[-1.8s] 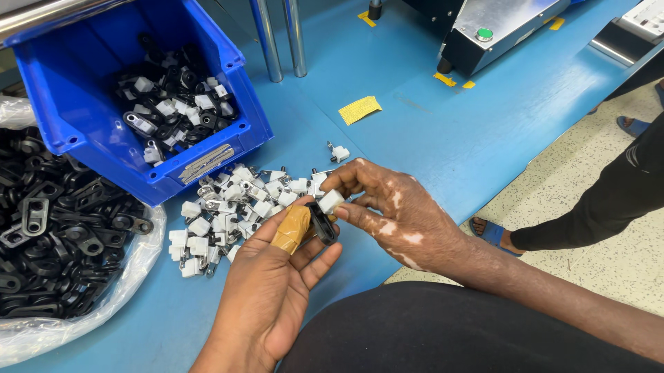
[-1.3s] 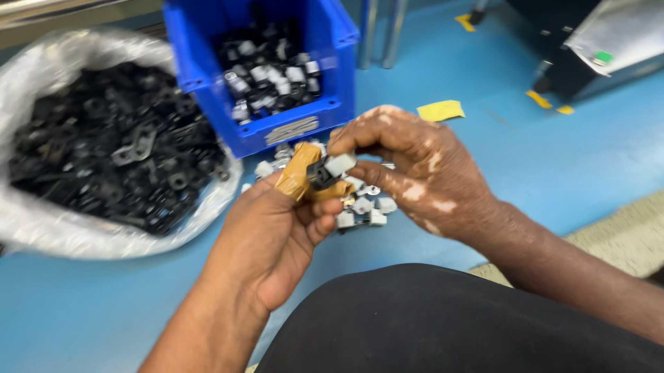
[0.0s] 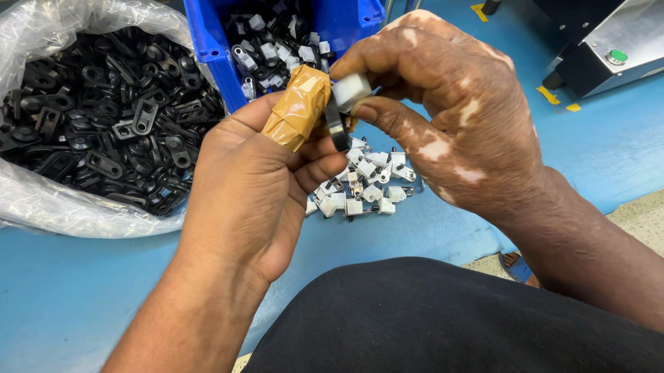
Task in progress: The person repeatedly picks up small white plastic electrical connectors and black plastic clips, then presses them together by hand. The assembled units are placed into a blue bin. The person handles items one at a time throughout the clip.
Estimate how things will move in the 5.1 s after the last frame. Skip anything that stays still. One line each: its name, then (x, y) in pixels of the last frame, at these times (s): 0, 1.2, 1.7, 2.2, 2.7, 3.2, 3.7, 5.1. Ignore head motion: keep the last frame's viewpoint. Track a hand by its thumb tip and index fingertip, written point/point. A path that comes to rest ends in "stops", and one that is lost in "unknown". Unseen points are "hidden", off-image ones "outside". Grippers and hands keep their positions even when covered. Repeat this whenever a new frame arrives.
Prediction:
white plastic connector: (351, 92) (415, 68) (450, 52) (491, 21) (385, 65) (372, 101) (368, 222) hidden
black plastic clip: (335, 122) (381, 95) (422, 73) (396, 56) (367, 37) (370, 79) hidden hidden
left hand: (306, 110)/(323, 103) (354, 95)/(348, 53) (390, 87)/(387, 59) (392, 58)/(371, 15) (347, 24)/outside (346, 47)/(356, 18) (281, 207)/(286, 191) (278, 150)/(301, 151)
right hand: (348, 105)/(343, 70) (400, 102)/(431, 35) (429, 83)/(473, 41) (444, 37)/(444, 33) (367, 97)/(400, 42) (348, 136)/(413, 38) (369, 249)/(361, 226) (320, 167)/(316, 134)

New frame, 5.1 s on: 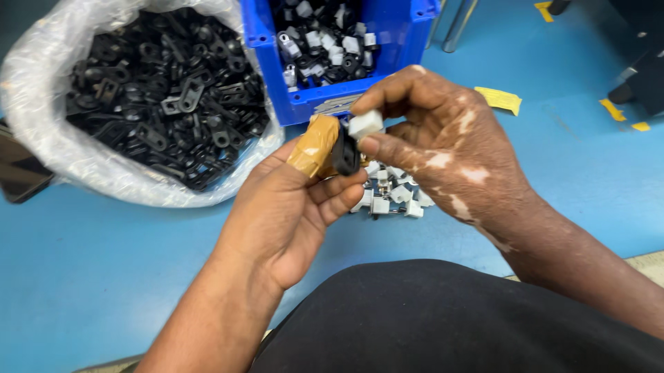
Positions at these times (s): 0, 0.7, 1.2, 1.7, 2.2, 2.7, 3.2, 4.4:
white plastic connector: (365, 125) (379, 81) (407, 92) (444, 70) (440, 41) (394, 84) (399, 96) hidden
black plastic clip: (345, 151) (359, 101) (377, 131) (419, 86) (398, 68) (378, 51) (405, 65) hidden
left hand: (317, 125)/(339, 131) (363, 128)/(344, 85) (375, 64)/(364, 38) (369, 89)/(355, 61) (349, 47)/outside (356, 60)/(343, 11) (358, 74)/(362, 46) (218, 136)/(201, 111)
right hand: (359, 145)/(359, 113) (385, 111)/(384, 72) (412, 131)/(445, 71) (374, 97)/(403, 45) (400, 86)/(409, 73) (364, 116)/(401, 51) (370, 138)/(426, 62) (340, 152)/(337, 136)

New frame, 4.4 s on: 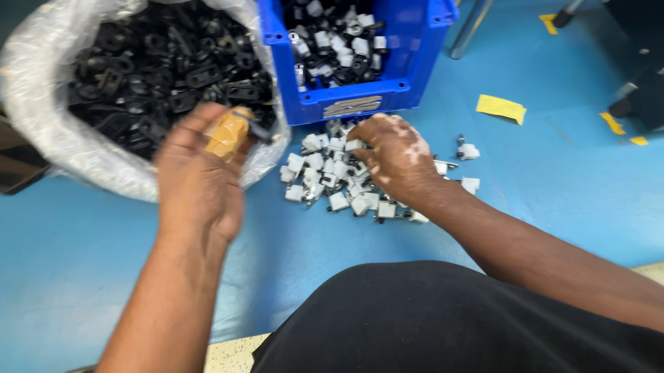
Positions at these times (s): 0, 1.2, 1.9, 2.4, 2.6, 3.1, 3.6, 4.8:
white plastic connector: (356, 145) (383, 130) (398, 90) (432, 79) (435, 84) (426, 92) (445, 81) (402, 125)
black plastic clip: (256, 130) (361, 148) (375, 110) (392, 114) (398, 124) (390, 128) hidden (399, 106)
left hand: (231, 130)/(215, 103) (335, 138)/(352, 133) (363, 107)/(353, 59) (366, 102)/(365, 51) (370, 105)/(362, 64) (372, 102)/(360, 75) (330, 102)/(322, 61) (371, 109)/(375, 51)
right hand: (352, 149)/(349, 134) (389, 141)/(377, 112) (400, 121)/(413, 58) (421, 119)/(452, 44) (419, 135)/(449, 62) (401, 131)/(437, 83) (390, 120)/(405, 88) (377, 169)/(429, 101)

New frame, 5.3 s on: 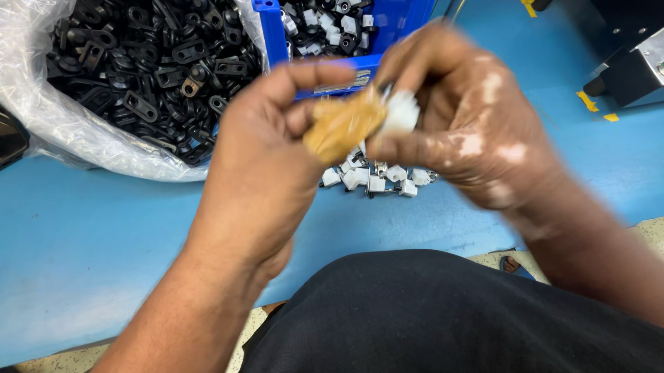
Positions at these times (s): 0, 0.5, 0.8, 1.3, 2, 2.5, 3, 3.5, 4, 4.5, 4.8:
white plastic connector: hidden hidden hidden hidden (426, 162) (389, 142) (398, 102) (405, 96) (441, 21) (464, 32) (508, 6)
black plastic clip: hidden hidden (210, 109) (234, 159) (278, 168) (376, 162) (371, 136) (367, 100) (423, 49) (431, 78) (466, 48)
left hand: (334, 151)/(341, 98) (196, 121)/(203, 97) (207, 123)/(210, 101) (256, 163)/(246, 146) (271, 192)/(276, 161) (358, 166)/(371, 129) (345, 141)/(362, 115) (363, 95)/(386, 97) (402, 83)/(412, 7) (414, 52)/(412, 18) (452, 34)/outside
right hand: (340, 160)/(365, 104) (451, 55)/(472, 36) (418, 109)/(431, 102) (379, 136)/(384, 114) (417, 176)/(424, 152) (385, 166)/(392, 145) (403, 108)/(398, 85) (410, 108)/(403, 74) (438, 49)/(438, 6) (447, 73)/(490, 10) (487, 39)/outside

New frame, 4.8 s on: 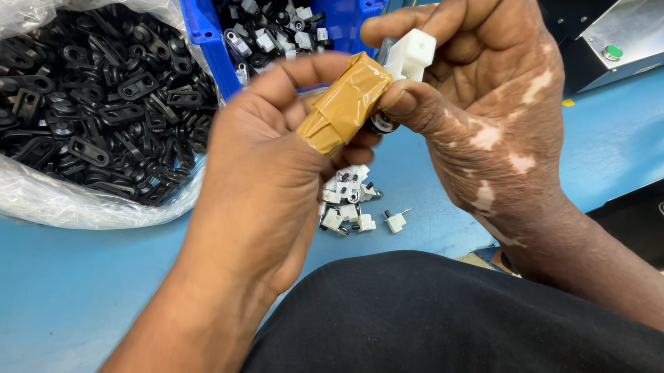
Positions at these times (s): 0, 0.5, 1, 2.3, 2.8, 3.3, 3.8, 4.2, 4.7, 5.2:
white plastic connector: (410, 56) (457, 49) (422, 56) (377, 113) (356, 135) (370, 139) (353, 145) hidden hidden hidden
black plastic clip: (383, 93) (404, 72) hidden (381, 89) (352, 112) (361, 116) (342, 133) hidden hidden hidden
white plastic connector: (395, 222) (395, 222) (395, 222) (395, 222) (395, 222) (395, 222) (395, 222) (395, 222) (389, 188) (401, 94)
black plastic clip: hidden hidden hidden hidden hidden hidden hidden (221, 147) (220, 145) (350, 155)
left hand: (367, 82)/(361, 48) (352, 84)/(342, 65) (358, 69)/(335, 24) (331, 126)/(321, 78) (327, 129)/(327, 99) (337, 150)/(315, 103) (266, 132)/(295, 132) (220, 161)/(205, 140) (215, 193)/(209, 136) (327, 160)/(337, 132)
right hand: (394, 89)/(425, 41) (416, 60)/(447, 12) (379, 74)/(399, 56) (352, 158)/(402, 62) (339, 183)/(354, 78) (340, 182)/(357, 89) (344, 196)/(327, 116) (366, 94)/outside (388, 198)/(385, 181) (399, 115)/(404, 75)

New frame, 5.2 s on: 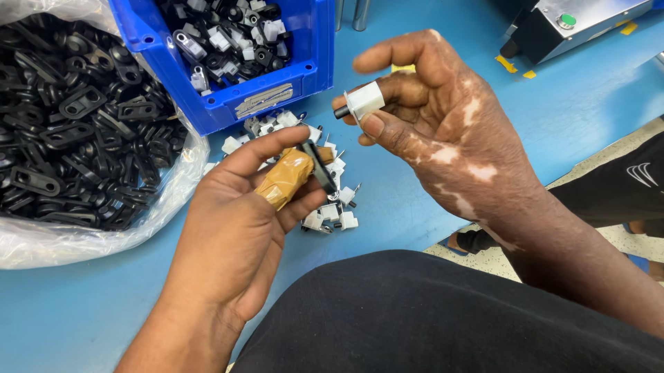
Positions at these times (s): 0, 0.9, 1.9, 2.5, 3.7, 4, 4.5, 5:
white plastic connector: (364, 100) (346, 130) (341, 95) (396, 100) (443, 52) (448, 70) (446, 72) (374, 89)
black plastic clip: (319, 166) (307, 127) (322, 108) (375, 139) (393, 76) (398, 82) (390, 61) hidden
left hand: (298, 169)/(307, 138) (285, 147)/(319, 137) (294, 126)/(291, 90) (350, 111)/(330, 58) (345, 79)/(347, 52) (339, 81)/(358, 66) (333, 74)/(327, 34) (330, 68)/(299, 26)
right hand: (368, 120)/(370, 75) (358, 137)/(353, 106) (350, 129)/(355, 61) (394, 140)/(423, 87) (410, 94)/(465, 54) (403, 104)/(464, 50) (389, 87)/(404, 56) (343, 116)/(357, 70)

